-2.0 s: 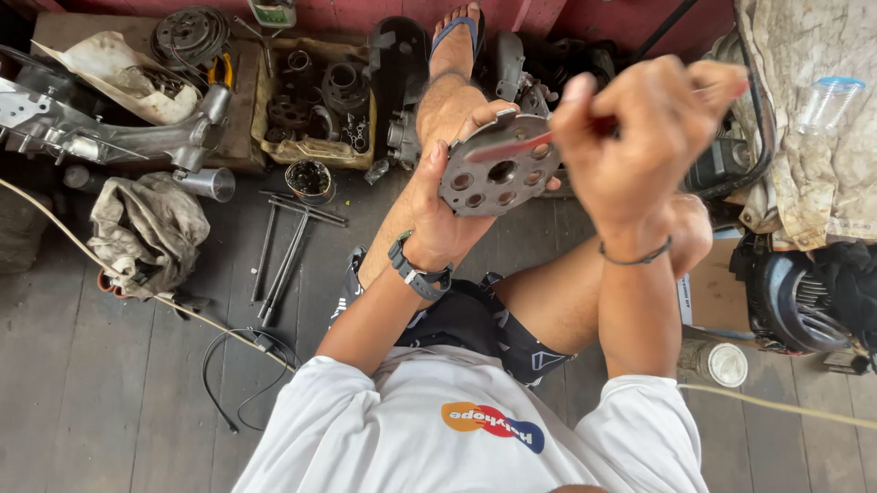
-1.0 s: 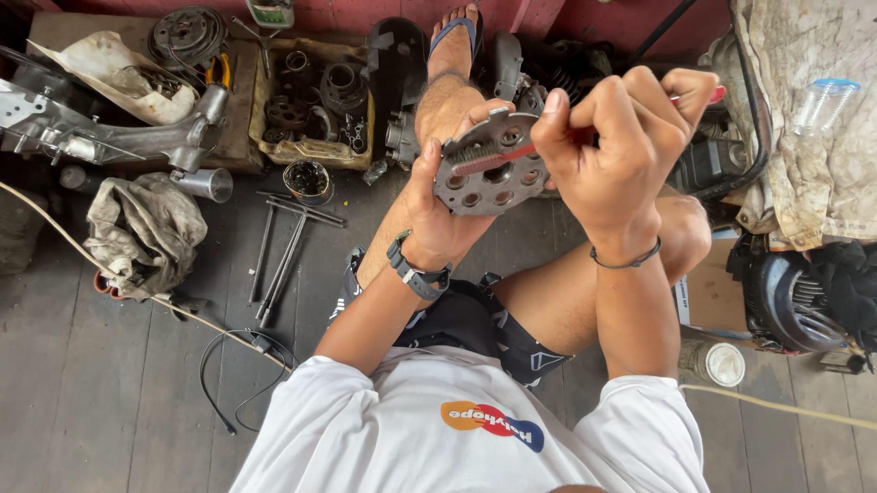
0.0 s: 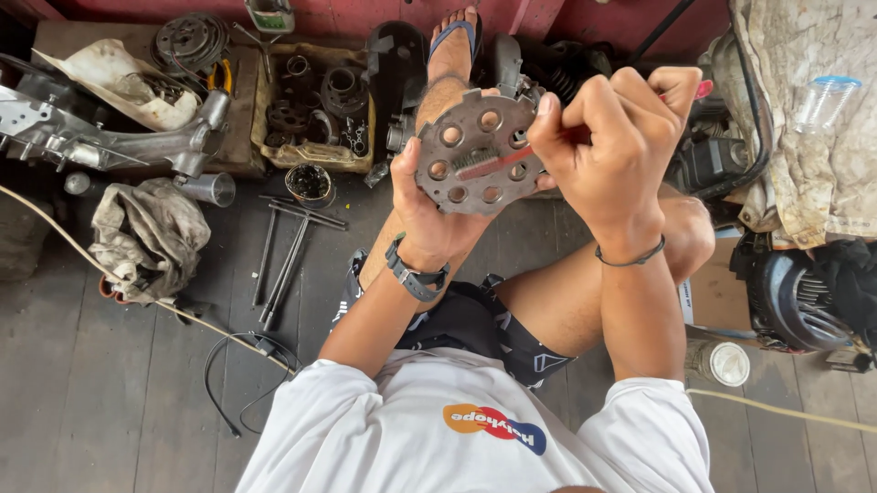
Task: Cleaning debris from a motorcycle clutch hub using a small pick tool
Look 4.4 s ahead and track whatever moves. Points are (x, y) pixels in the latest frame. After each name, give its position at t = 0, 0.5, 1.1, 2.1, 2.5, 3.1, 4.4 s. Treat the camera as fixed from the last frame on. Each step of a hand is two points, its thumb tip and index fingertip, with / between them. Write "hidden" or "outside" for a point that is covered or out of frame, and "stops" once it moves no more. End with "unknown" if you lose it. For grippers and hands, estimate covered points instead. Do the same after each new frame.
small red-handled wire brush: (581, 134) (622, 109) (613, 113) (603, 118) (578, 133) (589, 127) (594, 127)
left hand: (413, 135)/(490, 95) (419, 136)/(500, 117) (419, 135)/(499, 112) (421, 138)/(493, 109) (418, 135)/(497, 109) (421, 139)/(500, 115) (421, 139)/(506, 113)
right hand: (551, 87)/(581, 142) (605, 57)/(628, 115) (589, 62)/(619, 120) (583, 69)/(608, 121) (552, 86)/(577, 137) (566, 79)/(588, 129) (570, 76)/(598, 131)

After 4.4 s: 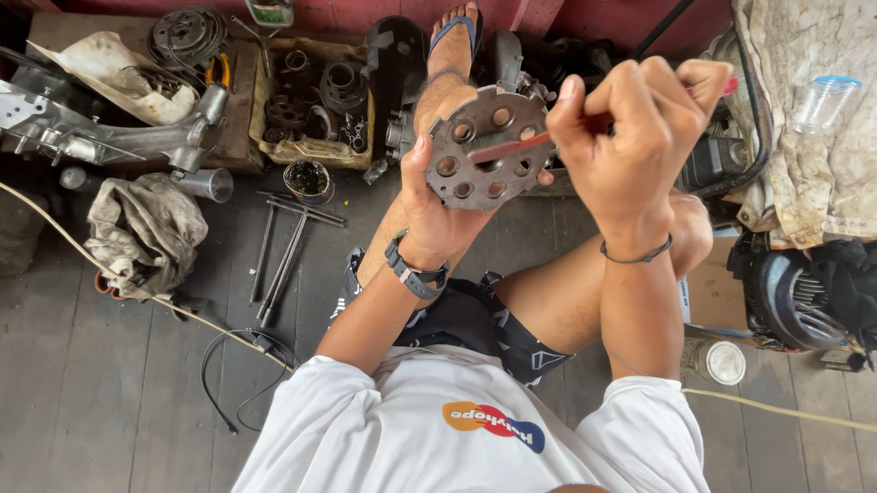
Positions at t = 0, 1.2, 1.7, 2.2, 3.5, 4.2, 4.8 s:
small red-handled wire brush: (599, 123) (575, 137) (575, 137) (582, 135) (563, 147) (565, 144) (543, 159)
left hand: (423, 134)/(509, 109) (425, 134)/(502, 102) (423, 134)/(498, 103) (425, 136)/(507, 108) (424, 137)/(494, 102) stops
right hand: (575, 71)/(602, 127) (547, 88)/(572, 142) (550, 90)/(568, 139) (558, 86)/(582, 139) (531, 100)/(560, 152) (536, 97)/(564, 148) (512, 115)/(543, 163)

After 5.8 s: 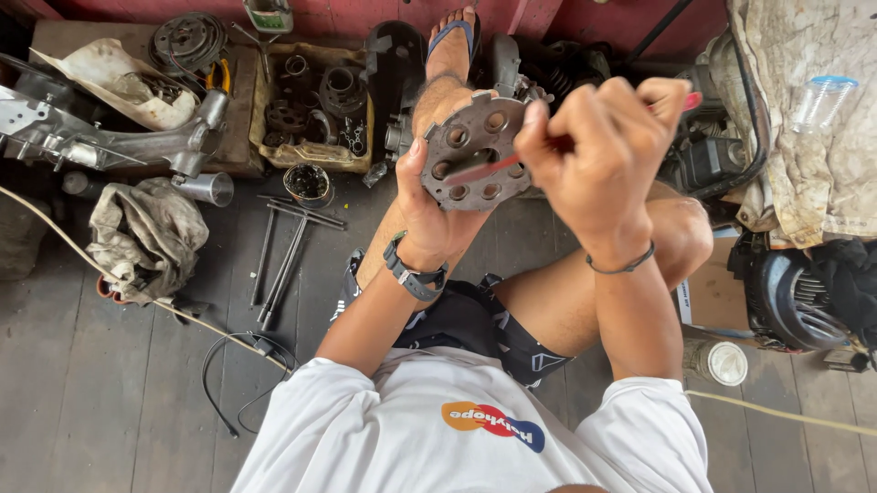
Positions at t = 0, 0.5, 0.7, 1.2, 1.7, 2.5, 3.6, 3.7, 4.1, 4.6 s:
small red-handled wire brush: (567, 142) (586, 134) (560, 147) (587, 133) (571, 142) (567, 148) (589, 135) (563, 148) (551, 156) (580, 142)
right hand: (536, 95)/(563, 146) (563, 84)/(587, 137) (532, 101)/(561, 153) (560, 83)/(587, 137) (547, 93)/(570, 144) (532, 103)/(564, 151) (564, 86)/(592, 143) (528, 108)/(558, 151) (518, 115)/(551, 164) (552, 95)/(579, 150)

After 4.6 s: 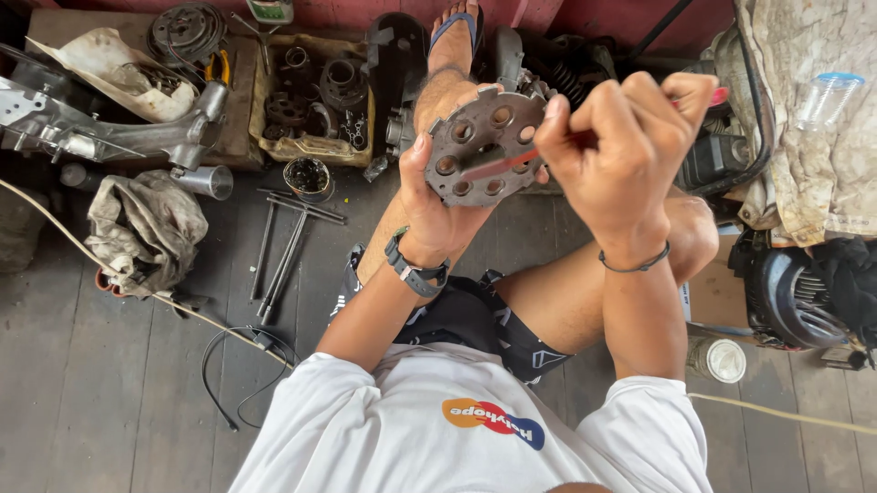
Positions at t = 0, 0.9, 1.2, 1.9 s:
round metal clutch hub with holes: (488, 147) (488, 147) (499, 140) (703, 127)
small red-handled wire brush: (588, 138) (591, 137) (605, 133) (867, 84)
left hand: (422, 133)/(500, 95) (424, 134)/(494, 96) (440, 126)/(512, 90) (716, 240)/(758, 145)
right hand: (560, 89)/(586, 146) (556, 94)/(581, 146) (584, 82)/(607, 138) outside/(861, 130)

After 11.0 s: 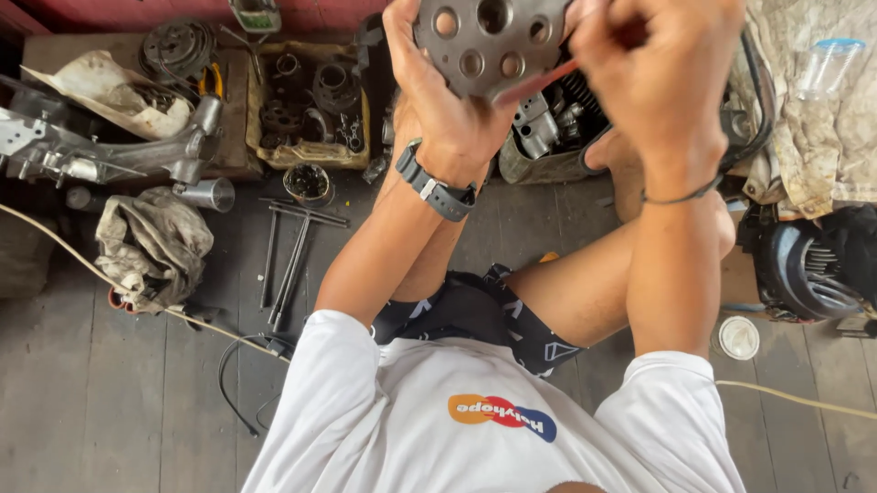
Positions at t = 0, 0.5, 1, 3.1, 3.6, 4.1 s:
round metal clutch hub with holes: (491, 27) (498, 22) (466, 11) outside outside outside
small red-handled wire brush: (614, 44) outside hidden hidden hidden hidden
right hand: outside/(608, 42) outside outside unknown

